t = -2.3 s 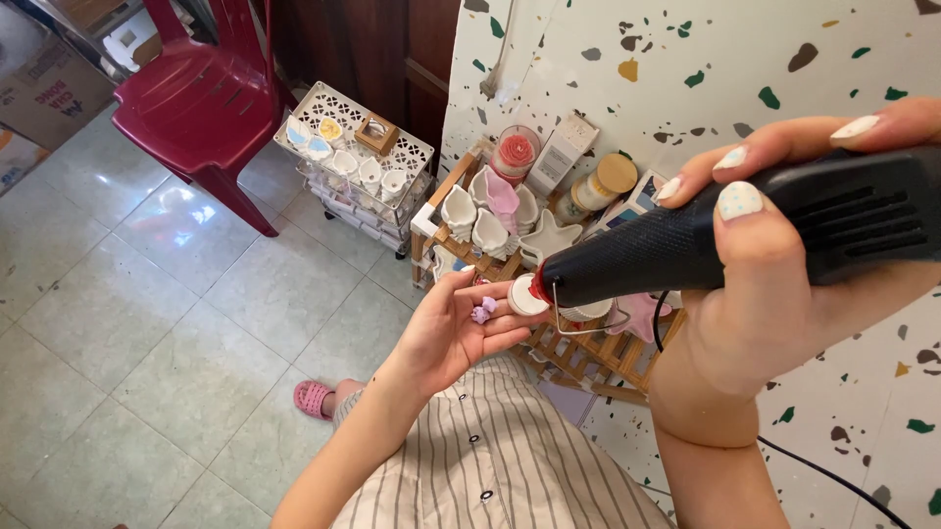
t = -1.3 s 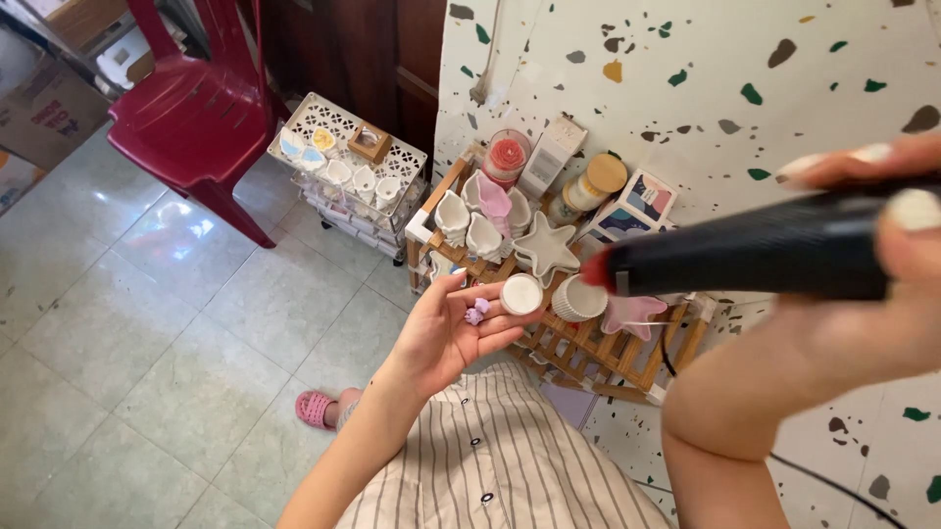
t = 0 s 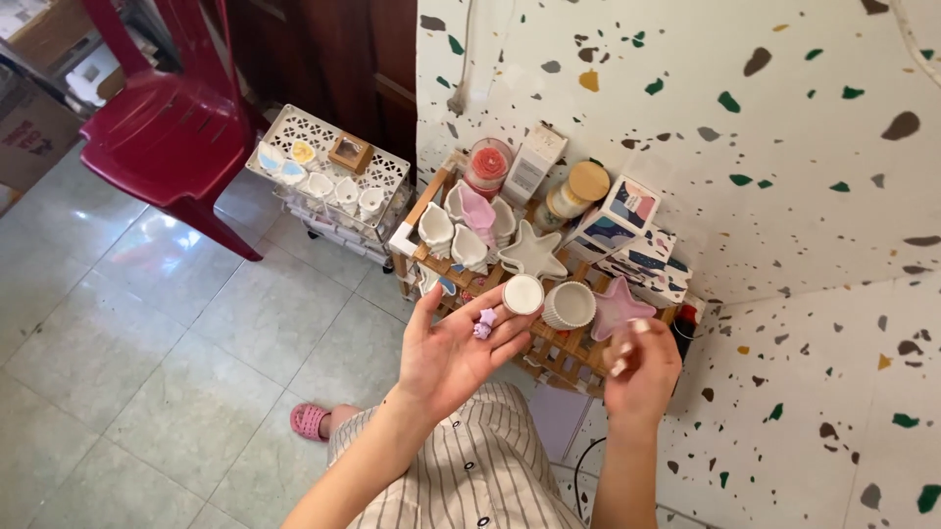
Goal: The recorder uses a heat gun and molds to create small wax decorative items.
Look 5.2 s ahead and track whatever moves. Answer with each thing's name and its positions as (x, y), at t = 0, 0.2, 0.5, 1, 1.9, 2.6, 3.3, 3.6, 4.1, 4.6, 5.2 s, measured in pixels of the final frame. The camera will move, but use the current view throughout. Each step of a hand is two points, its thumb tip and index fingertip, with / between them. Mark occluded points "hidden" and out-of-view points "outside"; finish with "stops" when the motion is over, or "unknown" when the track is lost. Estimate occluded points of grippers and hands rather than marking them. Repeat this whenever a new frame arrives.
white tealight candle: (523, 294) (515, 285) (505, 285) (515, 285) (515, 286) (520, 300) (530, 309) (533, 311) (527, 308) (521, 303) (517, 300)
purple wax flower: (481, 331) (479, 325) (471, 328) (468, 332) (467, 337) (540, 300) (540, 302) (543, 301) (536, 298) (529, 295) (526, 292)
purple wax star: (487, 316) (483, 310) (474, 310) (477, 306) (477, 306) (482, 322) (490, 328) (495, 329) (491, 328) (485, 324) (488, 341)
left hand: (436, 283)/(515, 286) (429, 285)/(508, 279) (421, 290)/(497, 277) (424, 283)/(505, 275) (425, 279)/(508, 278) (438, 292)/(514, 292) (453, 298)/(525, 297) (459, 299)/(531, 299) (453, 299)/(527, 298) (440, 296)/(518, 291) (434, 295)/(513, 291)
right hand: (638, 323)/(635, 324) (495, 359)/(500, 336) (467, 342)/(481, 322) (470, 350)/(477, 317) (476, 353)/(475, 327) (539, 308)/(551, 289) (553, 299)/(549, 283) (546, 300)/(547, 287) (541, 298)/(541, 287) (502, 338)/(505, 313) (488, 360)/(492, 330)

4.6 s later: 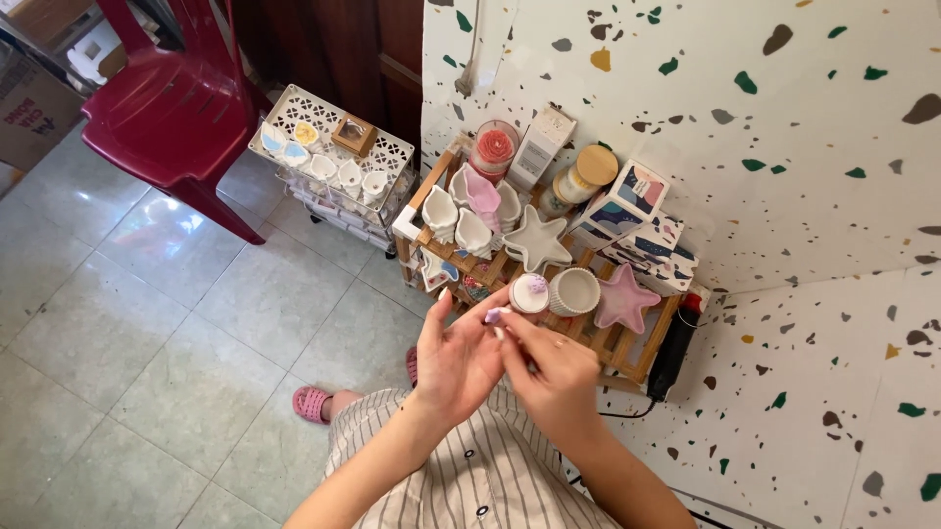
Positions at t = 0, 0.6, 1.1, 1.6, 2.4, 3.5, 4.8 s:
white tealight candle: (529, 294) (525, 291) (529, 298) (532, 303) (525, 303) (464, 318) outside
purple wax flower: (537, 287) (534, 283) (536, 291) (535, 293) (532, 296) (474, 311) outside
purple wax star: (493, 316) (496, 333) (533, 311) (531, 309) (525, 306) (466, 318) outside
left hand: (447, 288)/(525, 282) (441, 288)/(520, 282) (449, 291)/(525, 287) (451, 293)/(528, 292) (444, 297)/(523, 294) (459, 318)/(466, 300) outside
right hand: (512, 331)/(515, 305) (496, 352)/(499, 322) (530, 325)/(538, 305) (534, 329)/(537, 300) (526, 334)/(525, 304) (463, 338)/(463, 290) outside

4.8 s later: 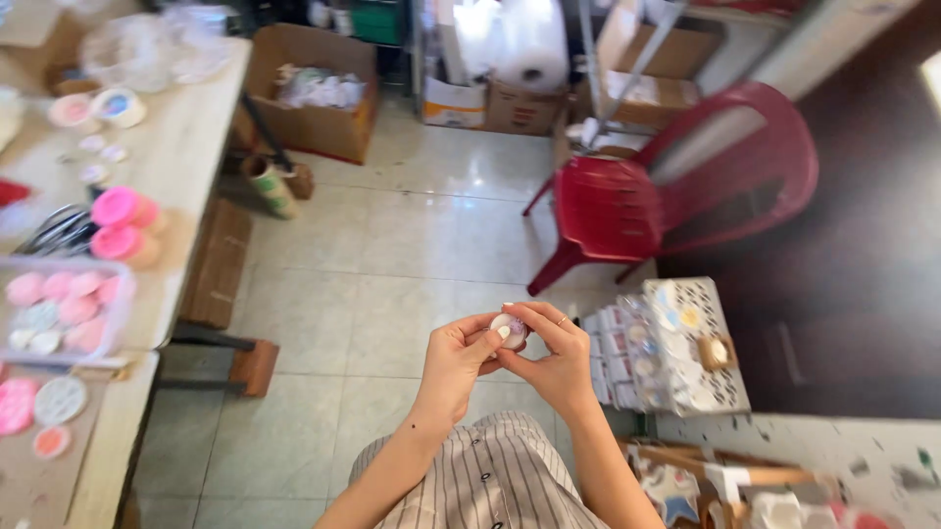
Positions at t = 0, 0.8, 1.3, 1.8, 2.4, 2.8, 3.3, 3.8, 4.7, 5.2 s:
white tealight candle: (507, 331) (230, 256) (233, 179) (135, 131) stops
purple wax flower: (515, 326) (247, 253) hidden hidden hidden hidden hidden hidden hidden hidden
purple wax star: (507, 335) (245, 264) hidden hidden hidden hidden hidden hidden hidden hidden
small pink oval mold: (13, 406) (13, 406) (13, 406) (13, 406) (13, 406) (13, 406) (13, 406) (13, 406) outside outside
left hand: (500, 327)/(511, 315) (211, 272)/(263, 264) (99, 300)/(132, 288) (109, 366)/(125, 364) (131, 406)/(141, 390) (166, 443)/(171, 428) (144, 465)/(151, 452) outside outside outside
right hand: (500, 345)/(506, 304) (256, 283)/(239, 206) (231, 190)/(230, 155) (212, 175)/(214, 173) (185, 198)/(199, 219) (197, 188)/(204, 197) (159, 156)/(153, 144) (12, 333)/(8, 322) outside outside

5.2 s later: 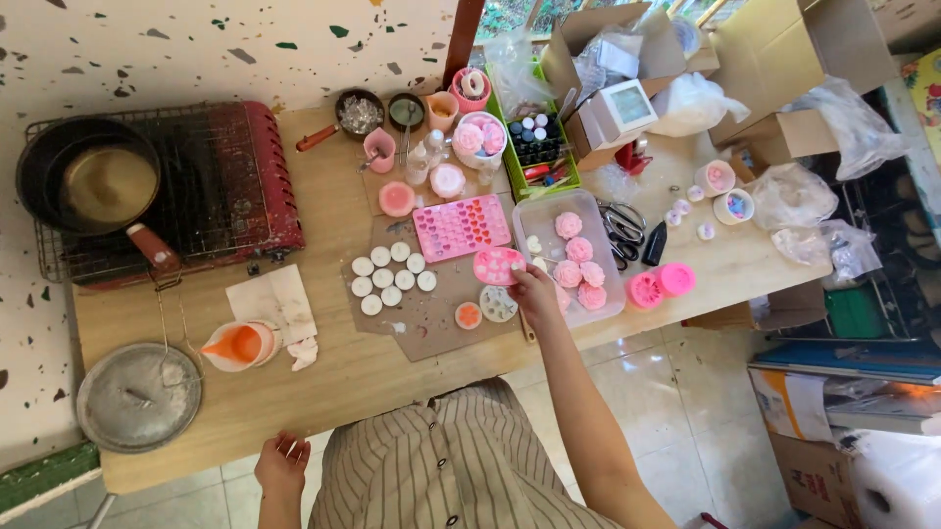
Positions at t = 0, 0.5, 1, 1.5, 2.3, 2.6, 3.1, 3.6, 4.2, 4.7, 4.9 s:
small pink oval mold: (498, 266) (485, 269) (476, 261) (486, 260) stops
pouring cup of orange wax: (241, 345) (241, 345) (241, 345) (241, 345) (242, 342) (247, 335) (252, 333) (246, 337) (224, 340) (228, 328) (228, 328)
left hand: (277, 432)/(287, 427) (298, 459)/(304, 453) (330, 524)/(336, 517) (302, 444)/(283, 448) (272, 352)/(230, 330) (273, 344)/(247, 324) (272, 342)/(255, 323) (275, 349)/(249, 331) (266, 355)/(224, 352) (336, 361)/(333, 353) (358, 326)/(371, 325)
right hand: (517, 267)/(518, 262) (494, 266)/(498, 263) (477, 271)/(497, 250) (452, 280)/(451, 275) (292, 361)/(283, 335) (334, 341)/(325, 329) (353, 348)/(345, 337) (387, 337)/(384, 330) (424, 320)/(430, 311) (417, 291)/(429, 263) (410, 294)/(425, 276)

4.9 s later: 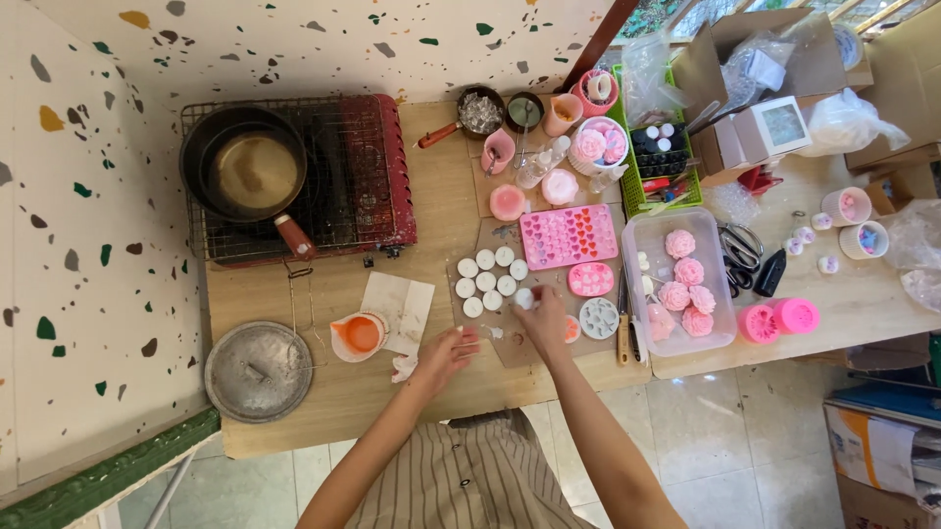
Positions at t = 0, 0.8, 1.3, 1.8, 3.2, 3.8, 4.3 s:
white tealight candle: (523, 298) (443, 318) (439, 314) (439, 321) (481, 286) (497, 295) (644, 316)
white tealight candle: (506, 285) (506, 285) (512, 284) (512, 286) (509, 293) (534, 307) (693, 344)
white tealight candle: (493, 300) (493, 300) (494, 299) (492, 300) (525, 323) (547, 343) (693, 369)
left hand: (459, 332)/(469, 332) (422, 310)/(450, 309) (418, 306)/(445, 304) (418, 312)/(442, 309) (510, 296)/(498, 278) (538, 318)/(521, 292) (643, 306)/(667, 307)
right hand: (514, 308)/(531, 291) (489, 311)/(501, 290) (488, 311)/(500, 287) (485, 311)/(503, 292) (515, 337)/(536, 307) (533, 359)/(569, 329) (705, 382)/(697, 345)

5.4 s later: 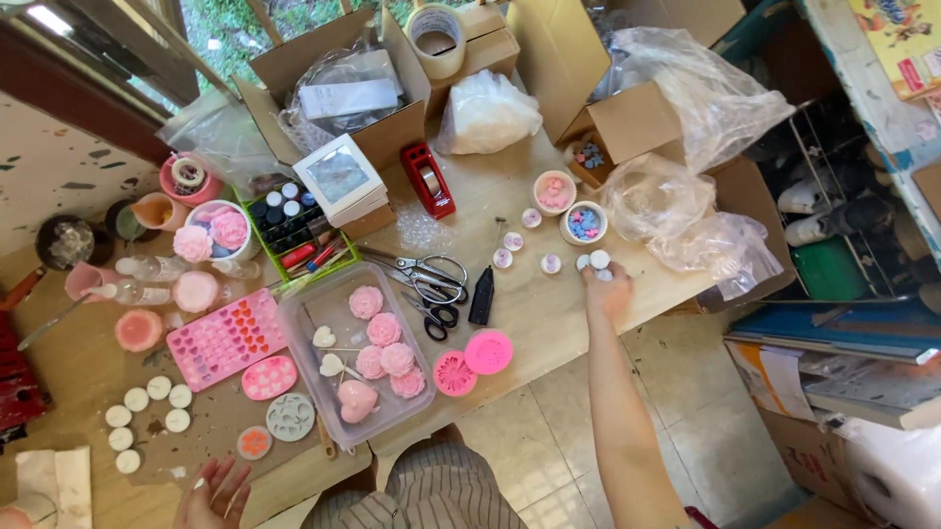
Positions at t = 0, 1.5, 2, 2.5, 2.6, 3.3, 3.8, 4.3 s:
white tealight candle: (551, 264) (536, 243) (500, 204) (490, 195) stops
tealight with purple decorations: (503, 259) (503, 259) (479, 205) (469, 197) stops
tealight with purple decorations: (513, 241) (513, 241) (490, 190) (480, 179) stops
tealight with purple decorations: (531, 217) (531, 217) (504, 176) (493, 169) stops
white tealight candle: (128, 461) (128, 461) (128, 461) (128, 461) (128, 461) hidden hidden (156, 419)
white tealight candle: (121, 438) (121, 438) (121, 438) (121, 438) (121, 438) (128, 420) (151, 414) (147, 405)
white tealight candle: (179, 395) (179, 395) (179, 395) (179, 395) (179, 395) (189, 378) (270, 337) (361, 290)
white tealight candle: (176, 420) (176, 420) (176, 420) (176, 420) (176, 420) (199, 394) (279, 353) (371, 307)
right hand: (587, 269)/(606, 266) (502, 266)/(559, 224) (480, 224)/(523, 182) (539, 238)/(538, 235) (536, 237)/(532, 242) (189, 411)/(204, 361) (191, 394)/(213, 353) (351, 307)/(370, 283)

